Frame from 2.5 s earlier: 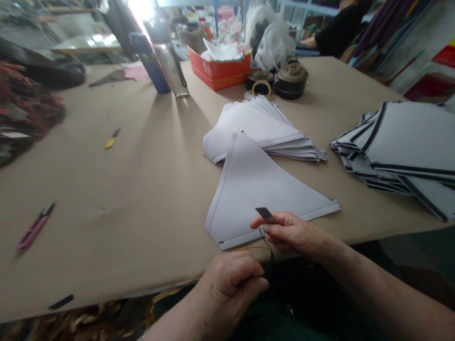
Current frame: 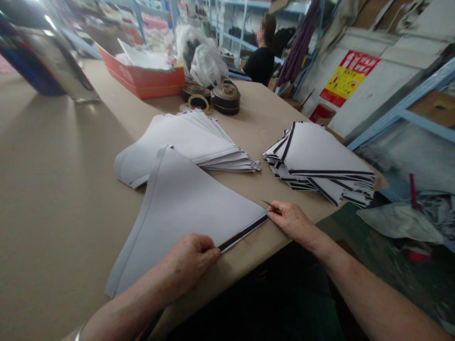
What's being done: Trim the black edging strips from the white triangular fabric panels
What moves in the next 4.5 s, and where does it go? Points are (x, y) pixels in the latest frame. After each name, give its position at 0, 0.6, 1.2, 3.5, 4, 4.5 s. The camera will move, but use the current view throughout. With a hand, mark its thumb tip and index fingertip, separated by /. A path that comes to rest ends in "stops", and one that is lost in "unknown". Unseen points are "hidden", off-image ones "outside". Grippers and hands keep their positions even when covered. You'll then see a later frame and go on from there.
yellow-handled blade: (272, 207) (277, 193) (258, 206) (260, 212) (216, 228) (157, 285)
black edging tape with tan backing: (229, 243) (229, 245) (221, 249) outside outside outside
left hand: (219, 253)/(212, 266) (218, 253)/(213, 266) (210, 260)/(207, 271) unknown
right hand: (270, 213)/(269, 218) (273, 201)/(270, 199) (256, 219)/(246, 213) (256, 226)/(250, 213) (209, 247)/(208, 237) (157, 293)/(157, 303)

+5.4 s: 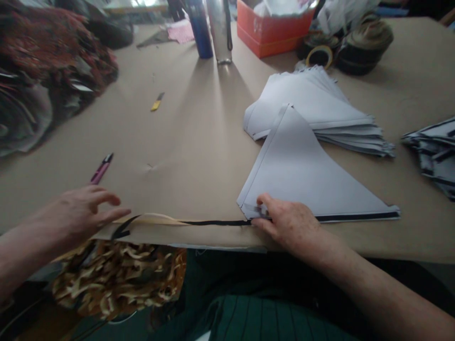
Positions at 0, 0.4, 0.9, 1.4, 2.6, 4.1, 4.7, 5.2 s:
yellow-handled blade: (260, 210) (263, 215) (259, 223) (253, 223) (328, 198) (316, 222) (323, 219) (363, 307)
white triangular fabric panel: (300, 171) (300, 171) (300, 171) (300, 171) (300, 171) (298, 172) (307, 178) (330, 246)
black edging tape with tan backing: (192, 223) (239, 229) (245, 224) (244, 223) (259, 207) (260, 198) (257, 197) (257, 196)
left hand: (129, 201)/(127, 211) (236, 236)/(227, 237) (234, 227)/(234, 237) (234, 227)/(233, 238) (271, 229)/(272, 238) (261, 206)/(262, 214) stops
right hand: (259, 216)/(263, 210) (271, 219)/(266, 227) (263, 234)/(261, 237) (262, 232)/(261, 236) (327, 190)/(323, 193) (340, 219)/(329, 221) (340, 217)/(338, 223) (374, 304)/(369, 314)

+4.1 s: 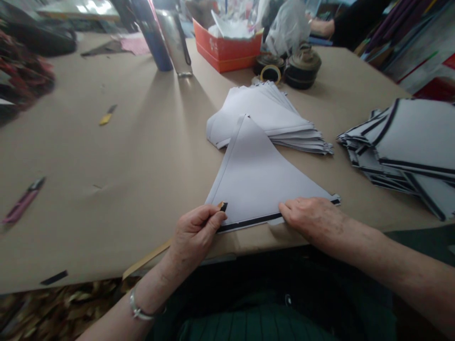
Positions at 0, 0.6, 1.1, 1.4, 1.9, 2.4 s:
yellow-handled blade: (279, 221) (284, 216) (322, 291) (314, 291) (276, 220) (261, 223)
white triangular fabric panel: (257, 176) (267, 181) (293, 240) (288, 232) (292, 206) (292, 206)
black edging tape with tan backing: (223, 207) (218, 206) (219, 205) (220, 206) (249, 247) (247, 247)
left hand: (223, 214)/(226, 222) (219, 214)/(222, 222) (221, 216)/(223, 223) (222, 217)/(223, 228) (250, 256)/(250, 271) (249, 254)/(245, 271)
right hand: (297, 214)/(289, 218) (297, 212)/(296, 218) (330, 285)/(327, 296) (317, 289)/(314, 295) (262, 237)/(252, 224) (251, 247)/(255, 251)

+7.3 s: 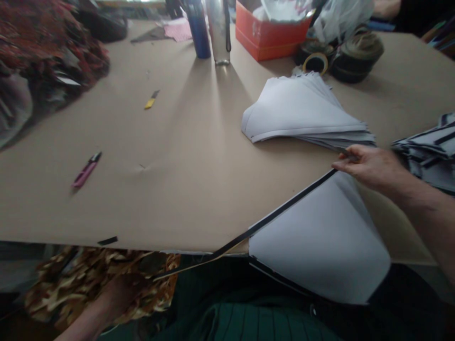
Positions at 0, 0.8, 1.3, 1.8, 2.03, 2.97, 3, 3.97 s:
yellow-handled blade: (348, 154) (254, 217) (265, 204) (258, 232) (253, 236) (255, 238) (252, 236) (378, 167)
white triangular fabric panel: (326, 239) (326, 239) (326, 239) (326, 239) (326, 239) (326, 239) (326, 239) (313, 234)
black edging tape with tan backing: (231, 245) (218, 251) (220, 248) (236, 240) (239, 241) (249, 237) (248, 234) (249, 216)
right hand: (330, 168)/(337, 164) (249, 224)/(259, 220) (263, 213)/(265, 215) (263, 240)/(255, 241) (260, 244)/(249, 240) (259, 248)/(247, 231) (261, 247)/(248, 229) (376, 162)/(376, 167)

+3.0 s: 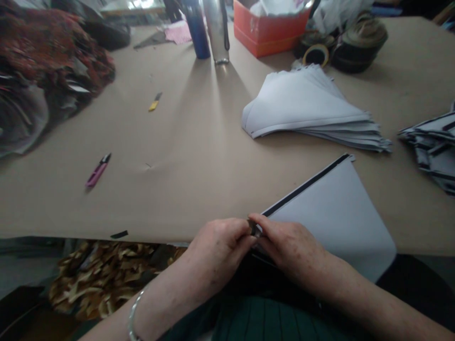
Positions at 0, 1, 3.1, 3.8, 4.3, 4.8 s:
yellow-handled blade: (255, 227) (382, 156) hidden hidden hidden (338, 218)
white triangular fabric panel: (331, 218) (319, 226) outside stops
white triangular fabric panel: hidden hidden (288, 99) (287, 97) (300, 173) (310, 168)
black edging tape with tan backing: (250, 225) (251, 208) (239, 178) (239, 179) (241, 184) (325, 235)
left hand: (253, 240)/(244, 254) (253, 212)/(247, 223) (244, 186)/(243, 191) (245, 186)/(241, 192) (246, 189)/(243, 196) (324, 248)/(322, 260)
right hand: (263, 238)/(250, 221) (379, 151)/(380, 156) (317, 120)/(311, 122) (320, 112)/(317, 121) (341, 210)/(345, 219) (333, 223)/(314, 227)

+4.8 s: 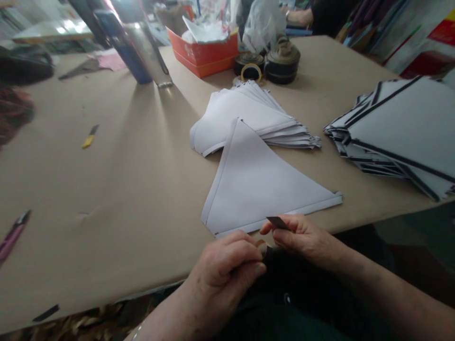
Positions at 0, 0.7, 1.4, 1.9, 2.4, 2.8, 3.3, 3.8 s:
yellow-handled blade: (279, 224) (289, 231) (287, 230) (322, 206) (346, 190) (344, 190) (346, 190) (326, 181)
black edging tape with tan backing: (263, 248) (271, 252) (273, 248) (290, 233) (282, 214) (282, 215) stops
left hand: (262, 263)/(262, 275) (265, 259)/(274, 264) (277, 254)/(270, 269) (283, 255)/(270, 267) (259, 222)/(244, 237) (257, 224)/(242, 238) stops
right hand: (273, 232)/(264, 237) (276, 255)/(271, 249) (276, 251)/(281, 253) (313, 214)/(317, 219) (340, 195)/(341, 200) (340, 195)/(342, 200) (340, 193)/(343, 190) (314, 189)/(315, 192)

